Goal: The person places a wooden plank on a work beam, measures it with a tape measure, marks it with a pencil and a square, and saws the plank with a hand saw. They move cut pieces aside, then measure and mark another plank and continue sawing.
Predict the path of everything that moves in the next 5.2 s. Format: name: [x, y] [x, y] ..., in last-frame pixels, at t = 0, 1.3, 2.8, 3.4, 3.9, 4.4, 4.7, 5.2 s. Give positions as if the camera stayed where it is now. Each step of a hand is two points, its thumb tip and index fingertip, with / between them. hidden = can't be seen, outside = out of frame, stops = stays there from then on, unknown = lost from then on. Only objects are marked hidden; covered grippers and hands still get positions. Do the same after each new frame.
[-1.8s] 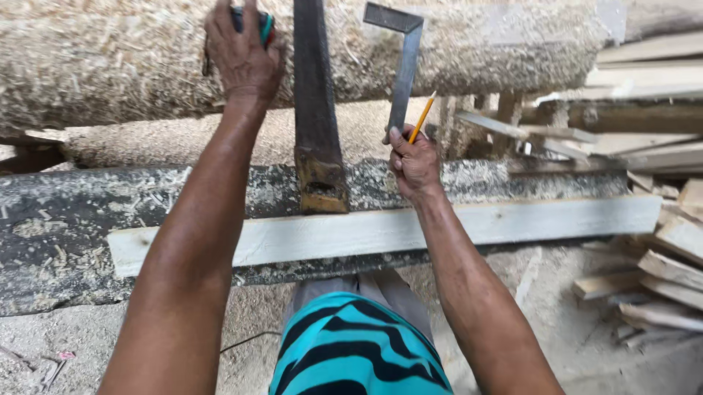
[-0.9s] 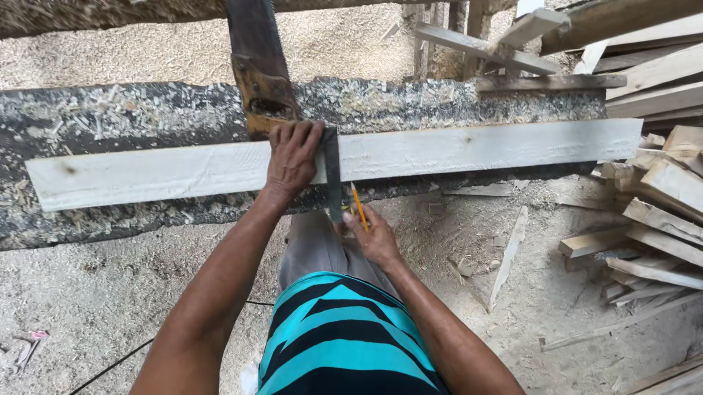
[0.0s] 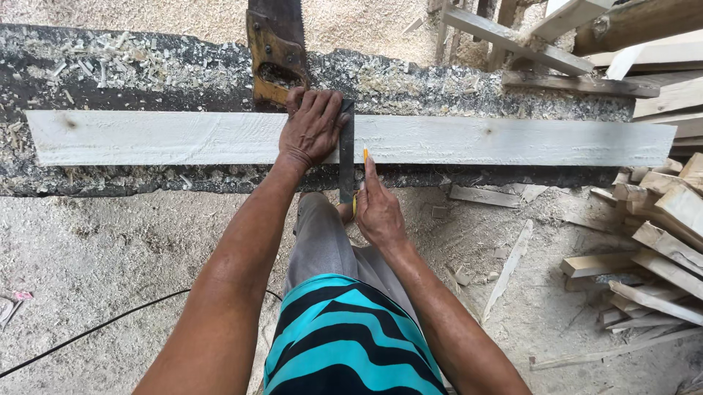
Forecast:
metal try square: [347, 151] [350, 145] outside outside stops
orange pencil: [366, 160] [377, 153] outside outside stops
hand saw with wooden handle: [277, 33] [277, 33] outside outside [464, 115] [538, 161] [618, 197] [667, 244]
white wooden plank: [354, 139] [354, 139] [354, 139] [354, 139] [365, 136] [415, 158] [500, 206] [622, 219]
left hand: [351, 112]/[343, 87] [346, 113]/[344, 91] [294, 0]/[277, 2] [374, 29]/[365, 34] [416, 173]/[418, 96] [429, 190]/[449, 125] [491, 228]/[515, 171] [603, 232]/[616, 192]
right hand: [360, 186]/[372, 154] [381, 171]/[388, 153] outside [373, 125]/[394, 119] [484, 236]/[494, 241] [525, 278]/[518, 290] [575, 301]/[560, 305] [646, 358]/[636, 366]

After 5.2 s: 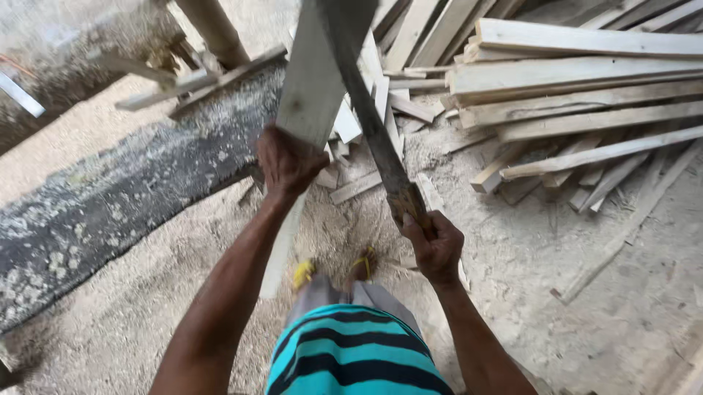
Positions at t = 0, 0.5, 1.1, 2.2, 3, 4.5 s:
hand saw with wooden handle: [371, 126] [291, 125] [320, 71] [314, 50] [304, 47] [294, 58]
white wooden plank: [302, 137] [234, 144] [254, 118] [253, 74] [257, 50] [257, 50]
left hand: [323, 153]/[289, 124] [250, 116]/[203, 142] [245, 116]/[242, 134] [301, 116]/[280, 72] [305, 120]/[281, 75] [295, 79]/[282, 87]
right hand: [406, 217]/[414, 229] [389, 215]/[405, 228] [354, 149]/[360, 165] [351, 119]/[359, 130] [336, 115]/[344, 112] [337, 101]/[336, 93]

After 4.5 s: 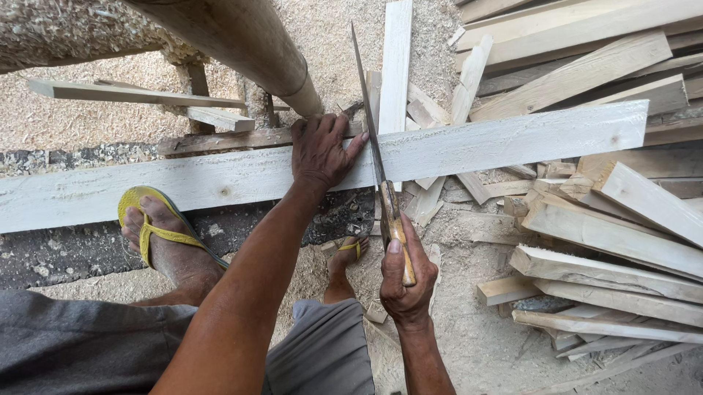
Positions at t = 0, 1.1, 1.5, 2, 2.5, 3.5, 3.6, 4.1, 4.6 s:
hand saw with wooden handle: [376, 154] [373, 154] [362, 97] [364, 105] [365, 107] [366, 133] [381, 220] [381, 233] [382, 261]
right hand: [400, 247]/[404, 215] [396, 248]/[401, 222] [379, 190]/[386, 167] [375, 197]/[386, 169] [374, 191]/[385, 163] [370, 204]/[385, 175] [390, 320]/[410, 283] [391, 328]/[411, 294] [393, 353]/[413, 317]

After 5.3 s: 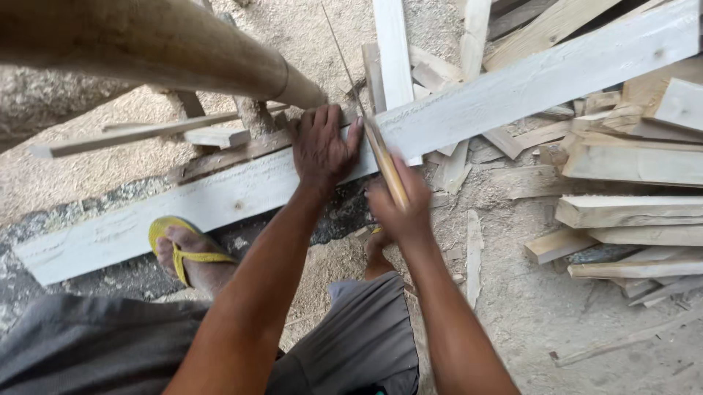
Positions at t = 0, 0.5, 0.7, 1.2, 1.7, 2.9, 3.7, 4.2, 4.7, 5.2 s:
hand saw with wooden handle: [357, 101] [355, 99] [381, 162] [387, 176] [396, 211] [367, 127] [410, 233] [407, 229] [374, 137] [370, 135]
left hand: [360, 120]/[339, 116] [358, 123]/[337, 121] [359, 123]/[338, 119] [358, 123]/[336, 118] [359, 123]/[338, 120] [354, 121]/[337, 117] [360, 125]/[343, 121] [369, 116]/[342, 98] [435, 155]/[427, 93] [443, 162]/[430, 109]
right hand: [379, 192]/[382, 170] [381, 192]/[385, 155] [409, 261]/[419, 228] [408, 281]/[424, 237] [412, 285]/[429, 251] [387, 211]/[395, 168] [416, 269]/[427, 230] [443, 318]/[460, 285] [393, 231]/[404, 200] [399, 232]/[406, 210]

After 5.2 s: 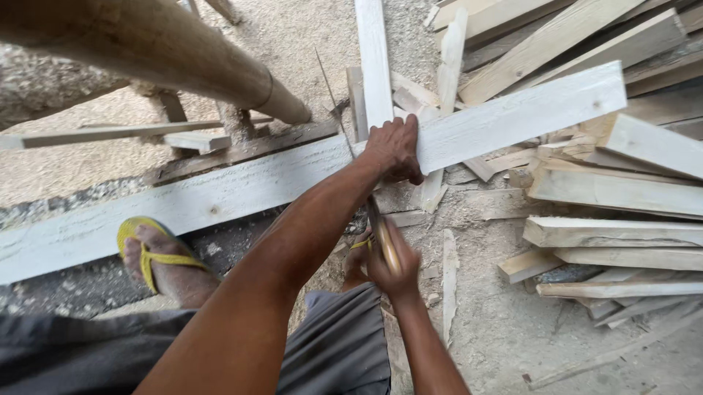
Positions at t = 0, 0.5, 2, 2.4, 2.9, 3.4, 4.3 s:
hand saw with wooden handle: [350, 151] [439, 235] [409, 240] [424, 222] [474, 184] [452, 130] [449, 167]
white wooden plank: [308, 170] [308, 170] [180, 190] [280, 220] [411, 223] [425, 97] [425, 97]
short white plank piece: hidden [576, 111] [402, 104] [402, 104] [402, 104] [402, 104] [381, 111]
left hand: [419, 181]/[409, 132] [452, 206]/[436, 153] [187, 228]/[138, 165] [287, 258]/[249, 225] [425, 219]/[417, 219] [411, 151]/[389, 142] [393, 170]/[355, 166]
right hand: [374, 246]/[381, 225] [431, 292]/[451, 265] [399, 317]/[419, 295] [405, 279]/[426, 259] [458, 260]/[479, 239] [455, 186]/[468, 164] [452, 208]/[465, 190]

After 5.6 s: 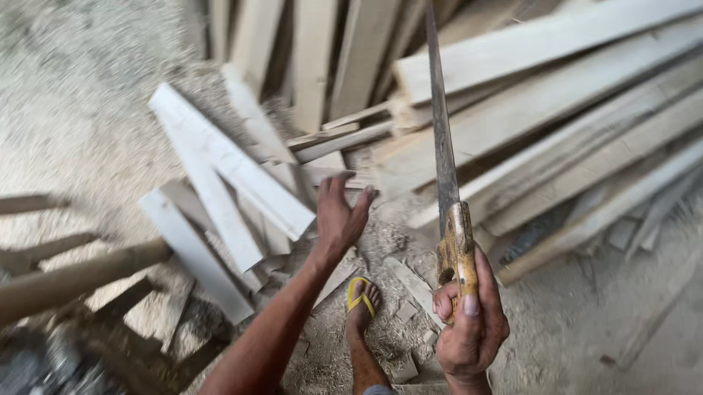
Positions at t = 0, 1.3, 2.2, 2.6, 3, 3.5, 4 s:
hand saw with wooden handle: [445, 165] outside hidden hidden hidden [606, 300] [268, 281]
long pale plank with dark streak: hidden [585, 182] [393, 381] outside [364, 380] outside outside
left hand: [368, 189]/[350, 173] [481, 287]/[458, 259] outside outside outside/[370, 335] outside outside
right hand: [471, 298]/[476, 250] [606, 279]/[621, 266] [413, 380]/[409, 354] outside outside [411, 379]/[432, 331] [330, 376]/[286, 344]

